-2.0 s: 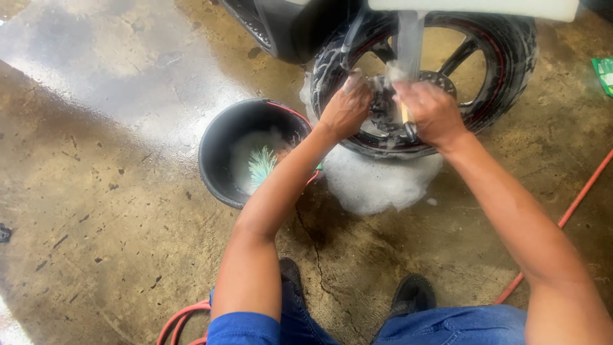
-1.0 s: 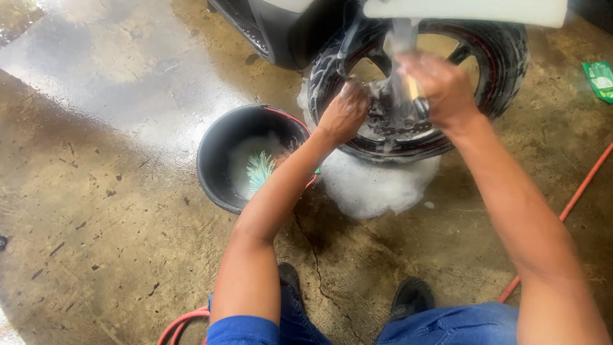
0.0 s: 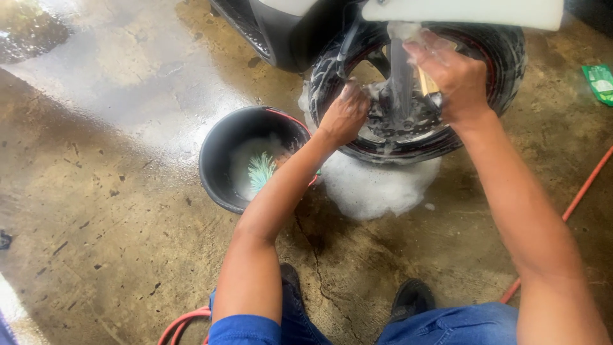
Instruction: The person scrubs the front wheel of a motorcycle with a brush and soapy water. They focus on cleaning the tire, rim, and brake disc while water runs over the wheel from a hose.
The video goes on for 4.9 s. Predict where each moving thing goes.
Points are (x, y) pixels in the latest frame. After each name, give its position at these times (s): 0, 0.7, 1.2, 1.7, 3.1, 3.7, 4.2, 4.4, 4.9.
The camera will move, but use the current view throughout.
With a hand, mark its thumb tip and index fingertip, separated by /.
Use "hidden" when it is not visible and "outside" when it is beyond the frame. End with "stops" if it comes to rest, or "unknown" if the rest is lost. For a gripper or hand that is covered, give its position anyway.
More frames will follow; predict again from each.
small wooden-handled paintbrush with black tip: (420, 65) (418, 103) (424, 125) (447, 99) (435, 126) (418, 140) (408, 147) (401, 147) (405, 141)
left hand: (365, 111)/(364, 92) (363, 115)/(365, 89) (366, 111)/(363, 92) (363, 119)/(364, 92) (362, 120)/(364, 94) (364, 114)/(363, 91) (365, 108)/(376, 83) (367, 109)/(376, 84) (368, 112)/(376, 89)
right hand: (410, 58)/(402, 50) (414, 110)/(405, 98) (422, 119)/(415, 118) (434, 97)/(431, 93) (420, 121)/(416, 120) (406, 134)/(408, 123) (396, 135)/(400, 125) (388, 139)/(392, 127) (392, 134)/(396, 123)

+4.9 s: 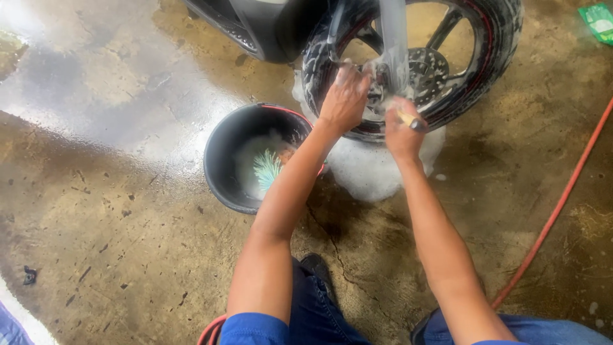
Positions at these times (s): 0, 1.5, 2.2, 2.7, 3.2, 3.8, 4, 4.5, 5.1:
small wooden-handled paintbrush with black tip: (403, 116) (415, 87) (406, 83) (407, 83) (406, 87) (406, 88) (412, 81) (402, 98) (403, 86)
right hand: (389, 111)/(392, 100) (398, 88)/(396, 85) (391, 82)/(395, 76) (390, 81)/(394, 76) (391, 83)/(395, 78) (392, 92)/(395, 85) (397, 78)/(399, 72) (392, 97)/(393, 92) (390, 87)/(393, 78)

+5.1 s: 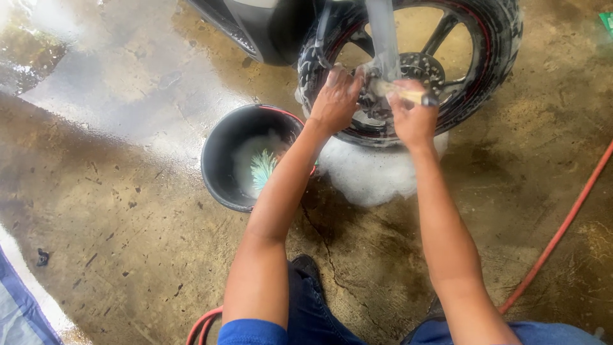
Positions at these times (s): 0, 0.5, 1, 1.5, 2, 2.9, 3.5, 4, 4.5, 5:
small wooden-handled paintbrush with black tip: (403, 93) (410, 90) (408, 90) (408, 88) (405, 88) (400, 93) (412, 101) (401, 107) (408, 106) (407, 105)
right hand: (389, 93)/(392, 84) (394, 86)/(394, 82) (395, 85)/(397, 79) (396, 87)/(397, 85) (390, 87)/(392, 80) (386, 91)/(390, 82) (395, 97)/(393, 94) (385, 103)/(387, 105) (395, 101)/(392, 100) (393, 102)/(389, 107)

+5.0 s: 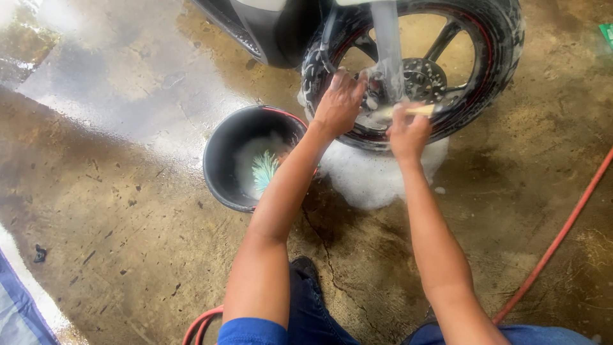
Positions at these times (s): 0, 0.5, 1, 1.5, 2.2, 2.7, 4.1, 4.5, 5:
small wooden-handled paintbrush with black tip: (411, 111) (392, 111) (391, 112) (417, 100) (433, 89) (437, 96) (439, 68) (433, 69) (429, 76)
left hand: (357, 109)/(364, 71) (358, 109)/(364, 72) (357, 110)/(363, 72) (356, 111)/(361, 73) (354, 110)/(365, 71) (360, 110)/(364, 69) (383, 102)/(380, 54) (383, 101)/(380, 54) (373, 99)/(363, 58)
right hand: (397, 107)/(393, 113) (382, 100)/(385, 90) (379, 101)/(382, 95) (402, 96)/(402, 90) (426, 85)/(427, 78) (420, 89)/(425, 76) (414, 67)/(416, 64) (413, 70)/(416, 88) (413, 75)/(407, 77)

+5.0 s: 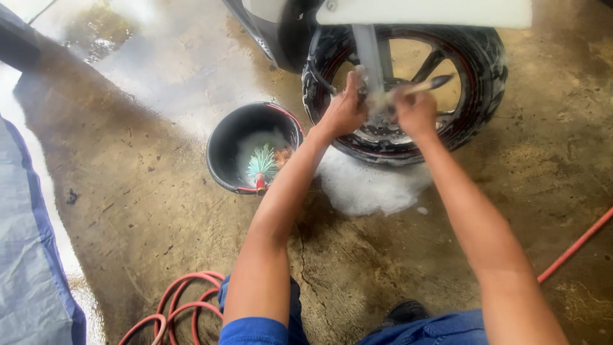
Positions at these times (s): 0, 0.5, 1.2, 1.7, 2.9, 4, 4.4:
small wooden-handled paintbrush with black tip: (410, 90) (393, 67) (386, 89) (388, 93) (410, 99) (403, 108) (404, 97)
left hand: (361, 106)/(354, 67) (360, 112)/(356, 69) (359, 114)/(360, 86) (361, 112)/(366, 98) (359, 104)/(354, 86) (358, 113)/(342, 83) (362, 118)/(344, 77)
right hand: (395, 87)/(391, 89) (379, 59)/(378, 44) (373, 96)/(376, 75) (375, 96)/(375, 84) (394, 102)/(405, 107) (399, 118)/(398, 111) (398, 102)/(409, 106)

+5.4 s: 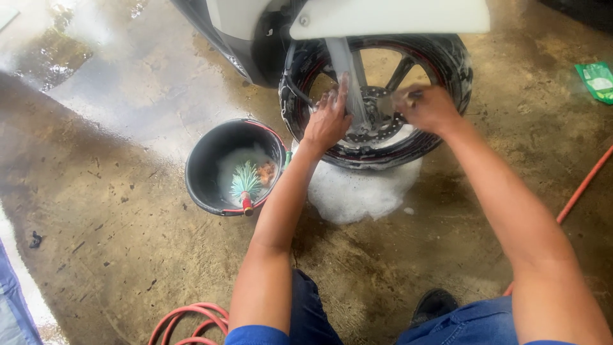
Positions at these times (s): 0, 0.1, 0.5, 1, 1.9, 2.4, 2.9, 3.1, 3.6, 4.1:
small wooden-handled paintbrush with black tip: (399, 100) (394, 114) (392, 119) (395, 104) (425, 71) (421, 75) (420, 74) (415, 81) (426, 66) (407, 87)
right hand: (393, 108)/(398, 103) (392, 121)/(396, 117) (388, 127)/(396, 128) (388, 110)/(397, 106) (416, 71)/(419, 74) (406, 75)/(405, 71) (403, 75)/(406, 78) (397, 83)/(409, 92) (413, 69)/(414, 66) (398, 82)/(401, 92)

